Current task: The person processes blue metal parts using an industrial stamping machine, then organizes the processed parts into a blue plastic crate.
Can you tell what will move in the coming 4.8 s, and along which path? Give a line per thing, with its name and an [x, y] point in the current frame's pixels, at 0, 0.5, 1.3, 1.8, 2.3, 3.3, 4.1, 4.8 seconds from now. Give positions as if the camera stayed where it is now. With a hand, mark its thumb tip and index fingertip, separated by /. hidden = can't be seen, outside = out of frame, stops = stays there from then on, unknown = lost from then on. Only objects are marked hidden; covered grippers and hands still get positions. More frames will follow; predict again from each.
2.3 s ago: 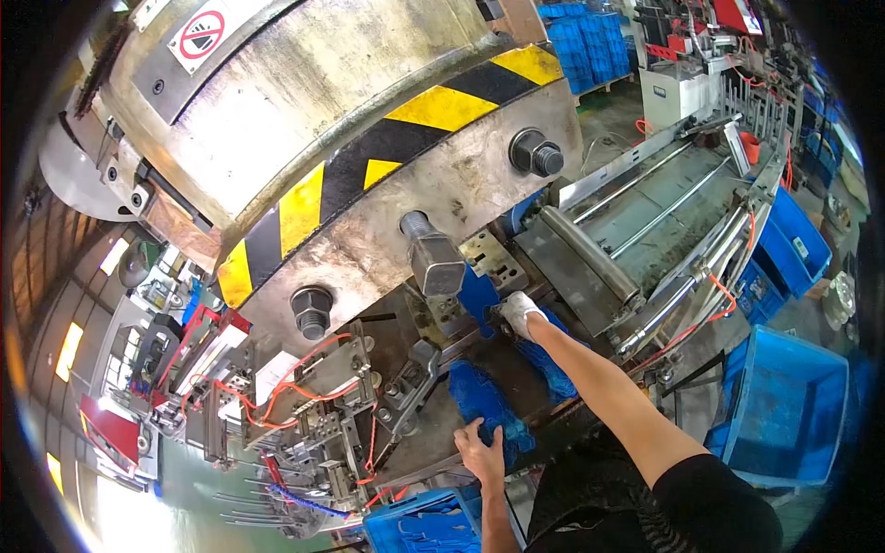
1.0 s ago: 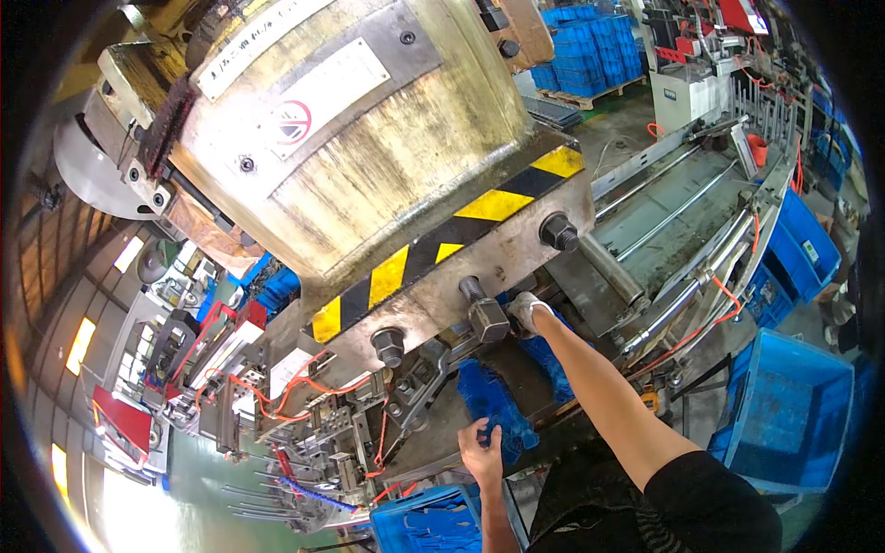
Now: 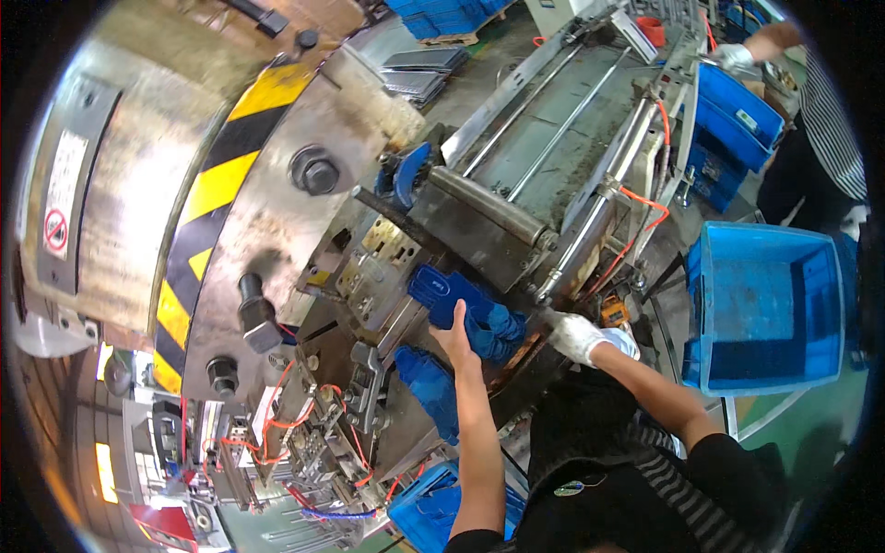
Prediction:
stack of embossed blue metal parts: [467, 311] [472, 308] [489, 339] [624, 371] [767, 315] [722, 295] hidden hidden
left hand: [460, 301]/[440, 306] [467, 320]/[445, 311] [483, 352]/[460, 343] [604, 388]/[568, 361] [769, 329]/[738, 293] [729, 303]/[708, 258] [621, 360]/[614, 345] [472, 545]/[433, 537]
right hand: [551, 336]/[541, 314] [518, 370]/[511, 367] [497, 327]/[494, 341] [602, 366]/[594, 347] [757, 328]/[757, 311] [727, 293]/[713, 291] [687, 323]/[682, 323] [481, 501]/[468, 495]

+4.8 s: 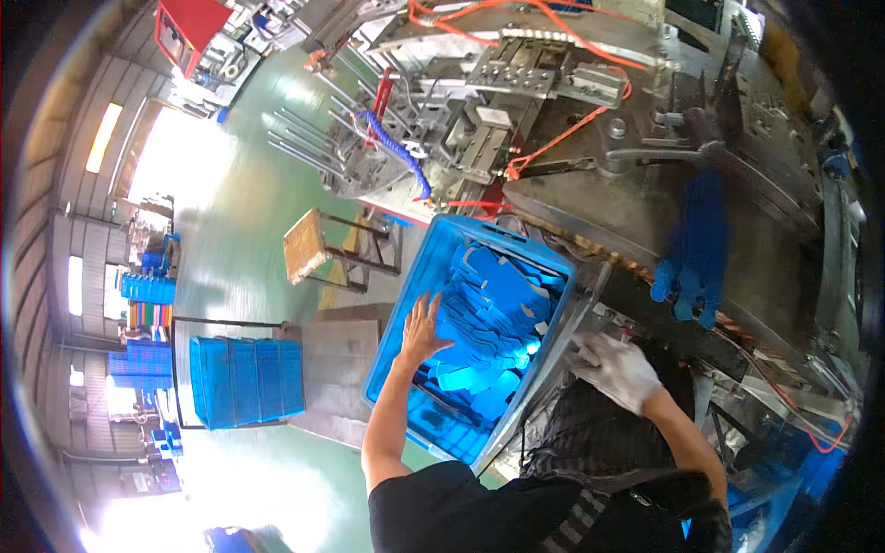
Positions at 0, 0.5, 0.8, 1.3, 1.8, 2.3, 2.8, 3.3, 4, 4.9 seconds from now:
bunch of flat blue metal blanks: [481, 336] [481, 336] [460, 348] [461, 374] [457, 381] [401, 354] [459, 313] [714, 295] [715, 246] [704, 245]
small bunch of flat blue metal blanks: hidden hidden hidden hidden hidden hidden hidden hidden [508, 335] [500, 355]
left hand: [448, 343]/[437, 294] [450, 357]/[441, 300] [448, 380]/[431, 342] [446, 402]/[434, 380] [424, 393]/[419, 377] [379, 355]/[372, 330] [436, 309]/[436, 285] [692, 283]/[673, 230] [696, 260]/[670, 201] [483, 405]/[488, 399]
right hand: [582, 370]/[579, 346] [516, 335]/[520, 314] [481, 355]/[483, 317] [483, 363]/[473, 326] [499, 341]/[500, 310] [484, 355]/[491, 291] [502, 351]/[477, 332] [700, 322]/[697, 308] [735, 255]/[742, 228] [548, 353]/[526, 341]

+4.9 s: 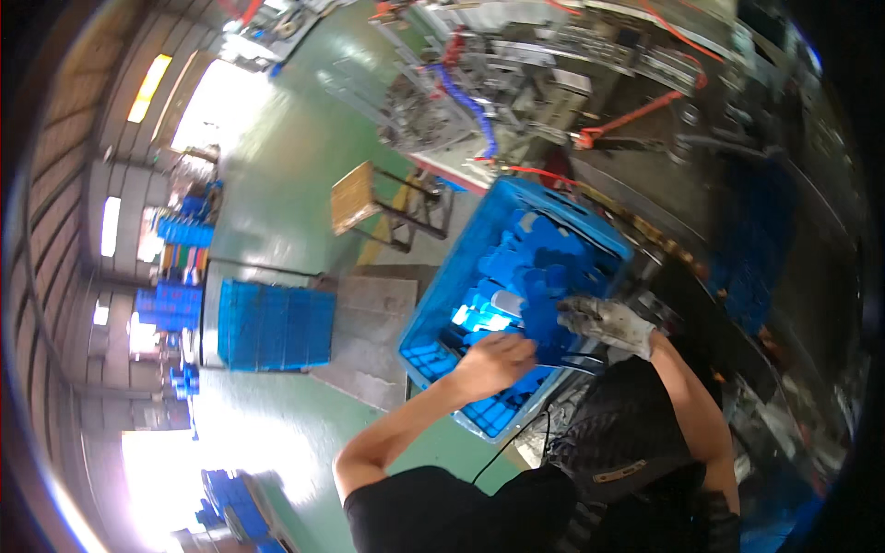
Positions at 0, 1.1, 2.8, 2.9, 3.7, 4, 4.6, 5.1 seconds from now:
small bunch of flat blue metal blanks: [543, 321] [604, 272] [757, 245] stops
flat metal part with silver face: hidden [546, 314] [546, 314] [546, 314] [496, 296] [559, 266] [588, 245] [561, 247]
left hand: [518, 372]/[524, 366] [566, 308]/[553, 307] [587, 262]/[578, 234] [548, 273]/[539, 251] [473, 306]/[469, 296] [528, 370]/[530, 352] [474, 300]/[460, 305] [527, 254]/[529, 211]
right hand: [592, 326]/[570, 311] [621, 284]/[624, 261] [795, 304]/[806, 278] [788, 323]/[799, 296] [533, 312]/[532, 307] [572, 280]/[576, 281] [597, 264]/[599, 263] [556, 293]/[566, 267]

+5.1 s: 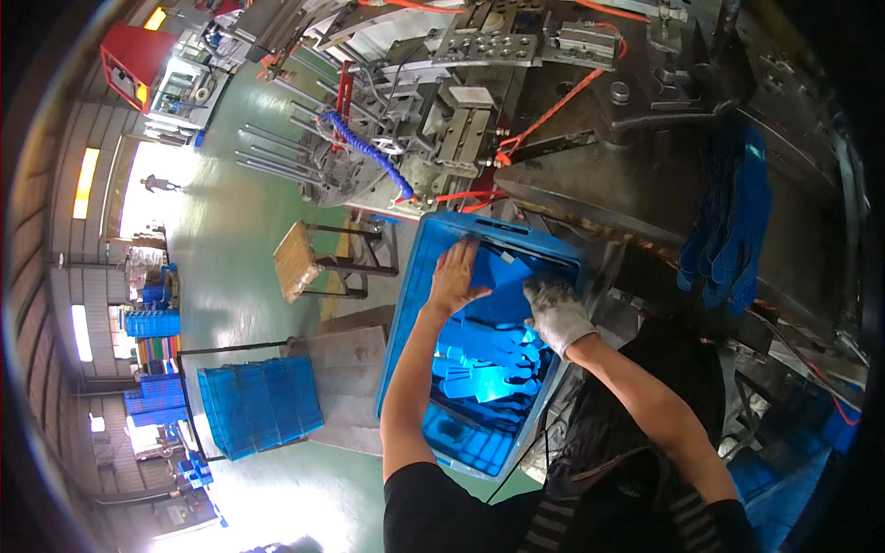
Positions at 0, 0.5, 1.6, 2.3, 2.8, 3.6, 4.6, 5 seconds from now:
flat metal part with silver face: [519, 271] [497, 276] hidden hidden hidden hidden hidden hidden
bunch of flat blue metal blanks: [495, 288] [494, 294] [488, 283] [484, 284] [488, 314] [486, 349] [498, 325] [660, 408]
left hand: [486, 284]/[476, 240] [462, 277]/[457, 262] [465, 317]/[472, 281] [488, 274]/[473, 236] [472, 336]/[469, 308] [469, 371]/[468, 349] [478, 331]/[467, 314] [514, 337]/[534, 271]
right hand: [525, 319]/[530, 290] [537, 326]/[528, 296] [521, 306]/[518, 273] [522, 312]/[524, 265] [515, 339]/[518, 314] [519, 362]/[522, 348] [506, 312]/[511, 314] [553, 382]/[560, 324]

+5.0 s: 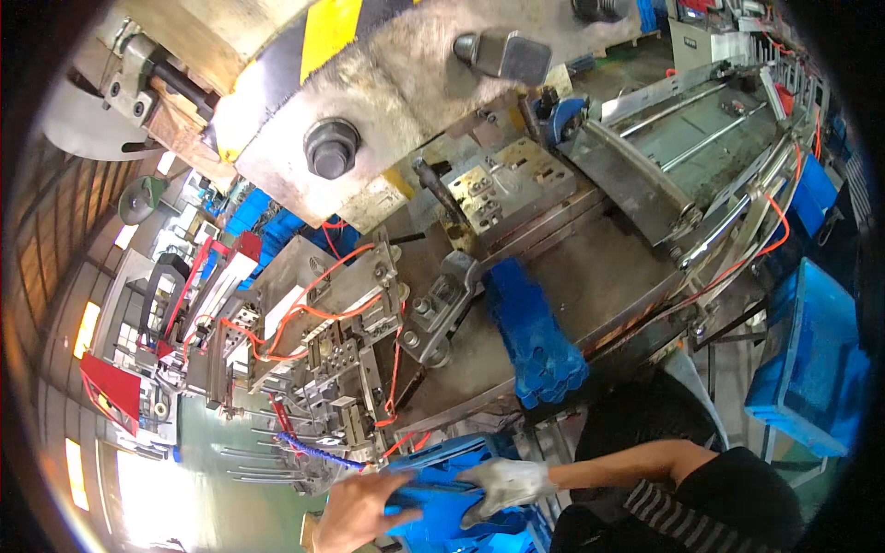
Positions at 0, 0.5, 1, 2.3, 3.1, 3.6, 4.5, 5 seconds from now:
bunch of flat blue metal blanks: [442, 505] [580, 338] [537, 335] [583, 291] stops
flat blue metal part: hidden hidden hidden [519, 328] [511, 276] [523, 194] [524, 204] [522, 202]
left hand: [416, 512]/[402, 479] [537, 322]/[487, 302] [508, 309]/[478, 307] [512, 367]/[499, 376] [520, 319]/[527, 333] [510, 357]/[493, 362] [512, 361]/[500, 364] [512, 368]/[507, 380]
right hand: [470, 520]/[465, 488] [554, 350]/[550, 341] [539, 295]/[534, 274] [562, 314]/[551, 307] [557, 306]/[549, 312] [542, 213]/[538, 221] [543, 221]/[545, 229] [539, 221]/[545, 231]

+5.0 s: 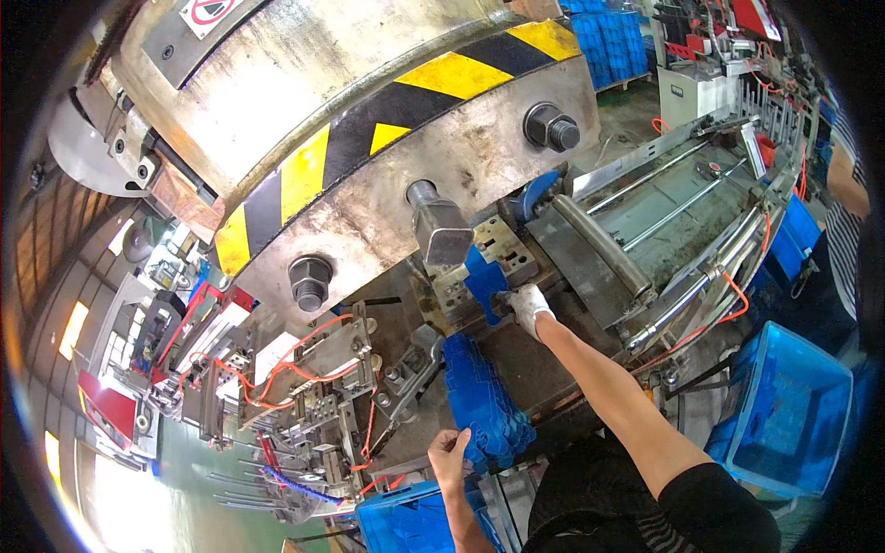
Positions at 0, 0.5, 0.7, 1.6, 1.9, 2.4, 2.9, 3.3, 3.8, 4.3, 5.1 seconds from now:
flat blue metal part: [484, 282] [489, 287] [497, 296] [544, 349] [544, 361] [544, 361] [544, 361] [544, 361] [544, 361] [544, 361] hidden
flat blue metal part: hidden hidden hidden [448, 393] [462, 378] [484, 289] [486, 282] [484, 282] [495, 307] [510, 322] [539, 354]
flat blue metal part: hidden hidden hidden hidden hidden hidden hidden hidden [471, 408] [468, 405] [464, 390]
left hand: [467, 432]/[463, 441] [467, 434]/[465, 443] [466, 436]/[463, 445] [444, 431]/[452, 438] [473, 414]/[480, 421] [472, 428]/[457, 431] [477, 430]/[459, 432] [473, 431]/[463, 439] [460, 435]/[457, 443] [453, 431]/[457, 445] [462, 421]/[472, 432]
right hand: [500, 299]/[506, 306] [505, 309]/[502, 304] [503, 308]/[505, 309] [568, 373]/[563, 367] [550, 383]/[547, 370] [518, 315]/[508, 314] [504, 304]/[508, 302] [507, 301]/[511, 301] [518, 305]/[515, 305] [521, 309]/[519, 306] [557, 393]/[551, 377]

